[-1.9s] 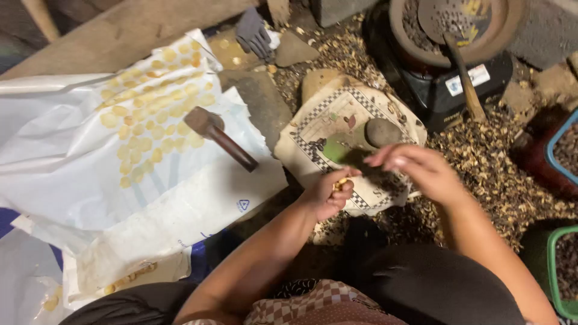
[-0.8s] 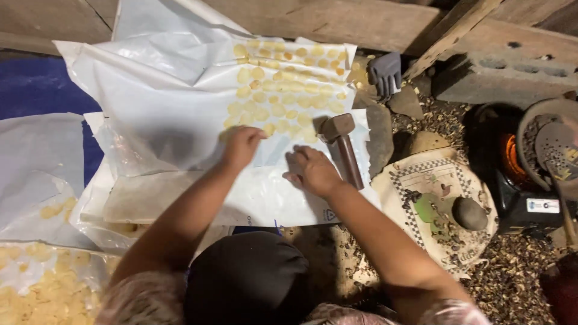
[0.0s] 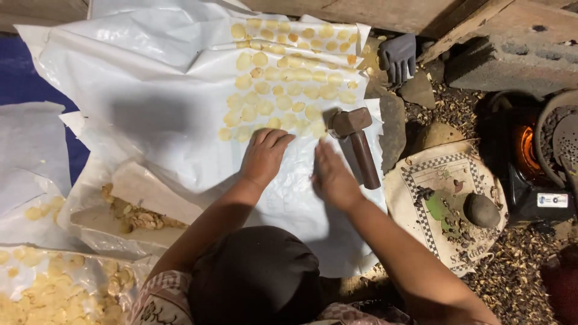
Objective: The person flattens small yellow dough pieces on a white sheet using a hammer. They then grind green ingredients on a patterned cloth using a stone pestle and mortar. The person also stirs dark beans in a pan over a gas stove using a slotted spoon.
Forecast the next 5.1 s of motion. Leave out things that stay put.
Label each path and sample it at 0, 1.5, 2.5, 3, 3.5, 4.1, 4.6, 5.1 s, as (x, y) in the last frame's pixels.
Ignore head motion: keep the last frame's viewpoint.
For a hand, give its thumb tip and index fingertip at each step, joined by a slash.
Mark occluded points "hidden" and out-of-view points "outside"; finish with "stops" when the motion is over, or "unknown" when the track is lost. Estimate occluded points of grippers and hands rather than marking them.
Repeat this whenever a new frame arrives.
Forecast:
metal hammer: (358, 143) (338, 137) (344, 128) (318, 130) (322, 128) (319, 131) (309, 131) (308, 131)
left hand: (287, 144)/(294, 137) (295, 146)/(289, 145) (288, 146)/(290, 142) (285, 153)/(281, 143) (280, 150)/(279, 141) (279, 148)/(277, 142) (267, 150)/(266, 145) (277, 153)/(269, 150)
right hand: (314, 178)/(318, 146) (329, 151)/(347, 149) (331, 148)/(353, 147) (312, 144)/(331, 141) (317, 145)/(336, 141) (312, 151)/(318, 155) (305, 147)/(324, 147) (297, 156)/(306, 149)

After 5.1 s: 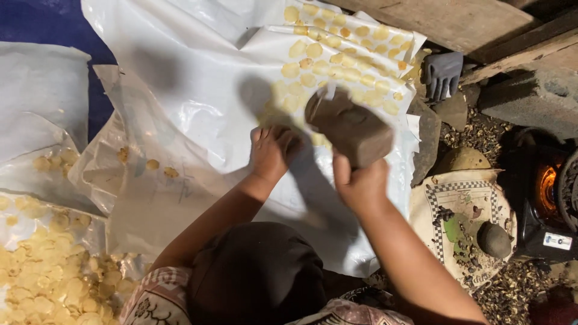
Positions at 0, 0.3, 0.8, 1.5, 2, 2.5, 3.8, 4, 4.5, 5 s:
metal hammer: (352, 131) (317, 141) (321, 130) (315, 145) (304, 141) (303, 134) (364, 181) (363, 183) (423, 162) (396, 148)
white plastic sheet with flattened yellow pieces: (264, 116) (264, 116) (264, 116) (264, 116) (264, 116) (264, 116) (266, 117) (288, 119) (300, 132) (300, 132)
left hand: (302, 144)/(296, 138) (285, 135)/(282, 135) (279, 138)/(280, 133) (276, 141)/(275, 137) (269, 132)/(270, 128) (270, 134)/(270, 128) (204, 114)/(201, 99) (233, 96)/(237, 86) (362, 141)/(365, 142) (352, 134)/(353, 132)
right hand: (334, 153)/(345, 148) (314, 158)/(331, 153) (317, 149)/(334, 143) (313, 162)/(329, 155) (302, 157)/(321, 148) (299, 151)/(317, 147) (356, 195)/(372, 192) (355, 198)/(370, 197) (406, 174)/(419, 178) (386, 162)/(402, 162)

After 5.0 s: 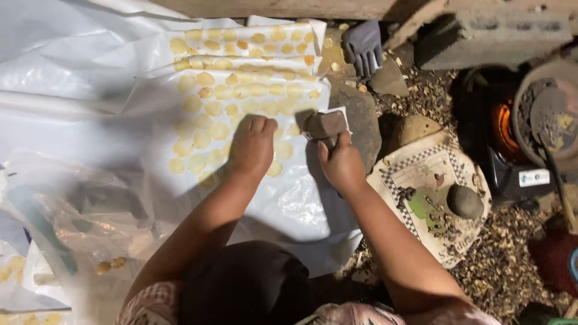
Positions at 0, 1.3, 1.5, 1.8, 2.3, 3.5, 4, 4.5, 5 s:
metal hammer: (328, 128) (325, 137) (321, 138) (320, 141) (334, 125) (317, 143) (329, 136) (368, 144) (353, 138)
left hand: (275, 129)/(275, 127) (288, 135)/(291, 122) (268, 137)/(268, 135) (262, 143)/(261, 138) (263, 148)/(260, 142) (262, 134)/(268, 121) (261, 156)/(260, 151) (314, 139)/(317, 135) (277, 112)/(281, 106)
right hand: (321, 146)/(339, 140) (319, 156)/(335, 157) (318, 155)/(334, 149) (316, 157)/(334, 154) (321, 148)/(343, 150) (313, 159)/(332, 153) (318, 150)/(339, 151) (349, 160)/(365, 159) (338, 153)/(354, 155)

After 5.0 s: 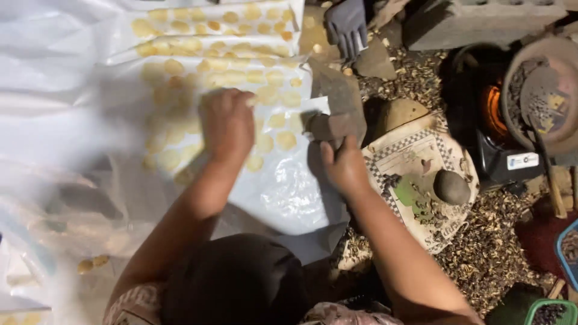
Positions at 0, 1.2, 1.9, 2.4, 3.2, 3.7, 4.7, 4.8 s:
metal hammer: (333, 130) (280, 158) (316, 176) stops
slotted spoon with wooden handle: (536, 135) (536, 135) (536, 135) outside outside outside outside outside
white plastic sheet with flattened yellow pieces: (158, 155) (168, 150) (212, 122) stops
left hand: (249, 106)/(253, 100) (201, 97)/(176, 60) (107, 216)/(132, 204) (217, 239)/(224, 196) (218, 231)/(225, 195) (216, 233)/(221, 197) (210, 229)/(215, 193) (213, 230)/(220, 194)
right hand: (322, 145)/(340, 145) (285, 178)/(301, 163) (400, 202)/(409, 174) (520, 182)/(530, 186) (513, 192)/(510, 179) (531, 210)/(536, 194) (527, 203)/(542, 188) (529, 208)/(545, 193)

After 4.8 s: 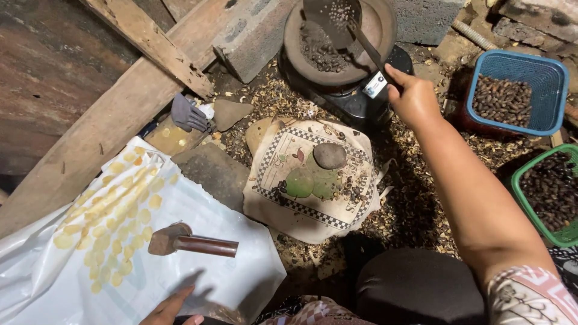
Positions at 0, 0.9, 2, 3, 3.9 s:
slotted spoon with wooden handle: (358, 34) (333, 72) stops
round grey stone pestle: (330, 155) (330, 155) (309, 156) (289, 161) (290, 156)
left hand: (202, 320)/(190, 290) (203, 270)/(205, 248) (300, 171)/(292, 166) (294, 175)/(285, 166) (277, 174)/(275, 167)
right hand: (392, 90)/(389, 69) (337, 114)/(352, 122) (313, 164)/(316, 146) (295, 168)/(291, 148) (296, 163)/(293, 146)

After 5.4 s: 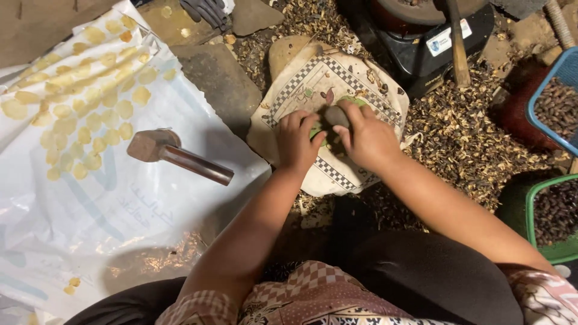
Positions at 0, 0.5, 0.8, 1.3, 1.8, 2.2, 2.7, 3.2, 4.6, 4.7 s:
round grey stone pestle: (337, 117) (339, 118) (331, 126) (332, 118) (324, 128) (316, 126) (317, 118) (305, 120) (344, 118) (363, 113)
left hand: (326, 133)/(319, 119) (314, 132)/(312, 124) (322, 128)/(317, 121) (302, 132)/(307, 123) (308, 132)/(306, 125) (304, 134)/(300, 127) (309, 131)/(304, 124) (299, 140)/(296, 130) (324, 111)/(330, 97) (322, 108)/(327, 101)
right hand: (336, 129)/(340, 105) (339, 128)/(345, 110) (339, 139)/(335, 123) (333, 131)/(337, 112) (326, 142)/(326, 126) (322, 140)/(316, 120) (326, 130)/(321, 107) (310, 135)/(307, 113) (346, 130)/(348, 108) (364, 122)/(372, 100)

